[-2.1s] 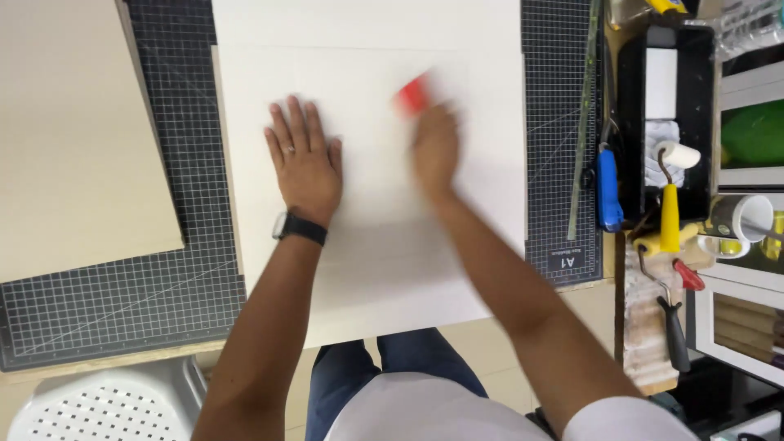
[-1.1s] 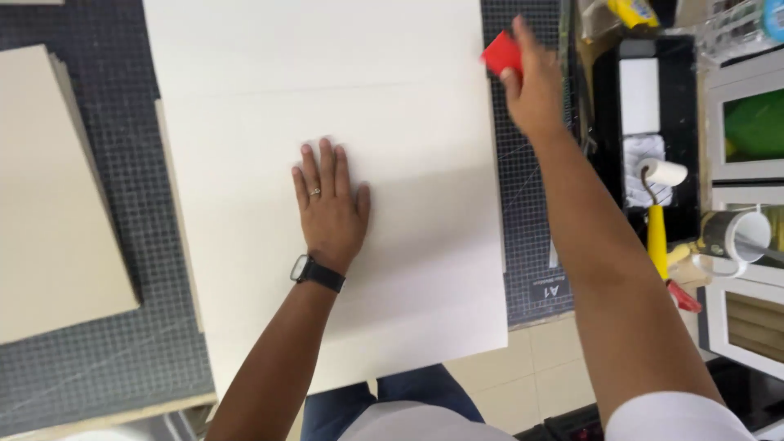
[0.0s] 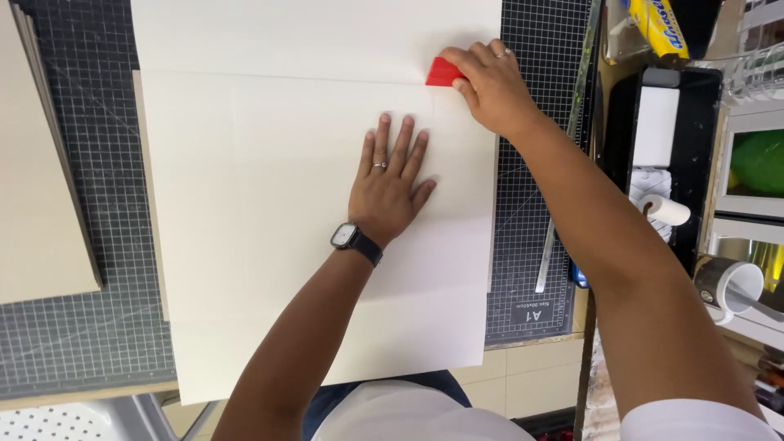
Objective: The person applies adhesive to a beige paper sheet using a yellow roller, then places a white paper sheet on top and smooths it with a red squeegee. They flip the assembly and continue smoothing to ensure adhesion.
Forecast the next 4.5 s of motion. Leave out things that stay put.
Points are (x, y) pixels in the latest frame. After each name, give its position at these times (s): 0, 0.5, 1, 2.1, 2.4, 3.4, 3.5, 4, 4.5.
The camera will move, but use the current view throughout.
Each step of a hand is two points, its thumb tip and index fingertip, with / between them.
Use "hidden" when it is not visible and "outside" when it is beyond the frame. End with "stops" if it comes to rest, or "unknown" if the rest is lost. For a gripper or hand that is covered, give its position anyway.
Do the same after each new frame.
red squeegee: (443, 72) (424, 131) (309, 129) (263, 264) (520, 281) (213, 213) (200, 112) (173, 332) (564, 282)
white paper sheet glued to beige board: (318, 190) (318, 190) (318, 190) (318, 190) (318, 190) (318, 190) (318, 190) (318, 190) (323, 232)
left hand: (437, 181)/(427, 131) (408, 173)/(409, 141) (299, 251)/(276, 215) (201, 303)/(214, 271) (198, 302)/(212, 271) (243, 389)/(239, 356) (238, 395)/(231, 362) (233, 396)/(237, 370) (166, 432)/(158, 421)
right hand: (462, 80)/(447, 56) (453, 143)/(447, 122) (355, 139)/(349, 105) (300, 281)/(296, 259) (505, 285)/(535, 279) (245, 227)/(228, 212) (243, 135)/(215, 106) (219, 327)/(160, 324) (559, 287)/(597, 280)

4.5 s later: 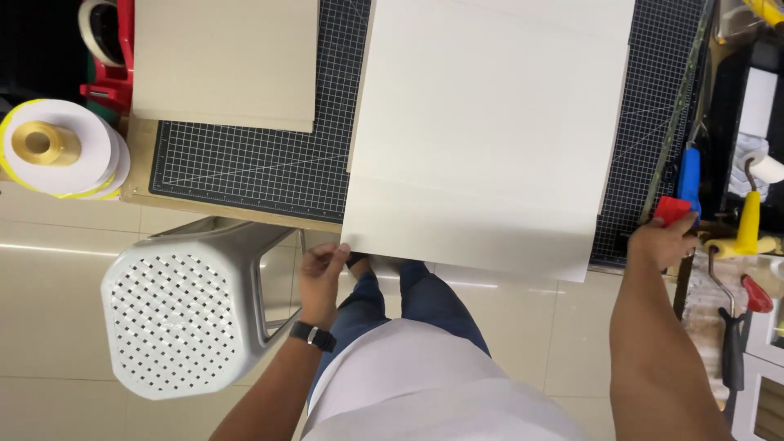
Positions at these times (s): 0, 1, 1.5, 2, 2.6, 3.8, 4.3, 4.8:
white paper sheet glued to beige board: (488, 116) (467, 196) (506, 137) (560, 58) (467, 90) (473, 74) stops
left hand: (344, 247)/(331, 245) (363, 259)/(358, 243) unknown
right hand: (663, 219)/(704, 209) (503, 281)/(519, 252) (600, 299)/(629, 279) (550, 322)/(571, 295) (493, 178)/(506, 148) (473, 120)/(498, 88) stops

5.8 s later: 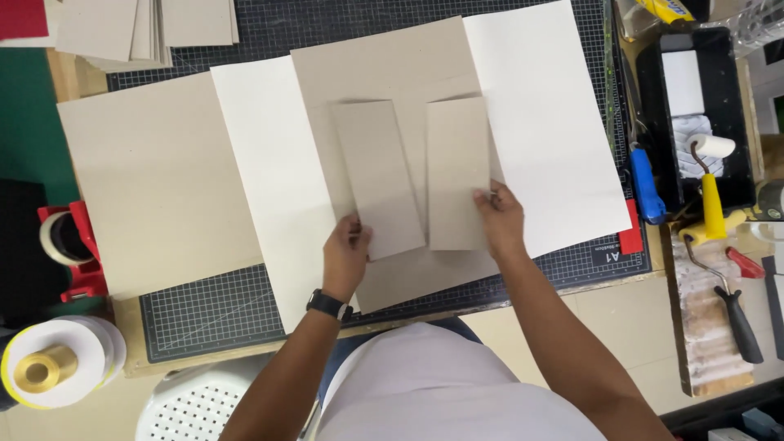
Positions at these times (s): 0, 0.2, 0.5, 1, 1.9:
small grey cardboard strip: (379, 179) (394, 183) (412, 178) (409, 175) (401, 166)
small grey cardboard strip: (458, 174) (477, 170) (467, 164) (465, 162) (454, 149)
left hand: (368, 231)/(356, 214) (380, 233)/(366, 200) (396, 229)/(384, 196) (395, 227)/(382, 193) (398, 219)/(374, 186)
right hand: (475, 194)/(481, 183) (487, 193)/(507, 169) (483, 185)/(501, 161) (482, 183)/(501, 157) (470, 174)/(489, 146)

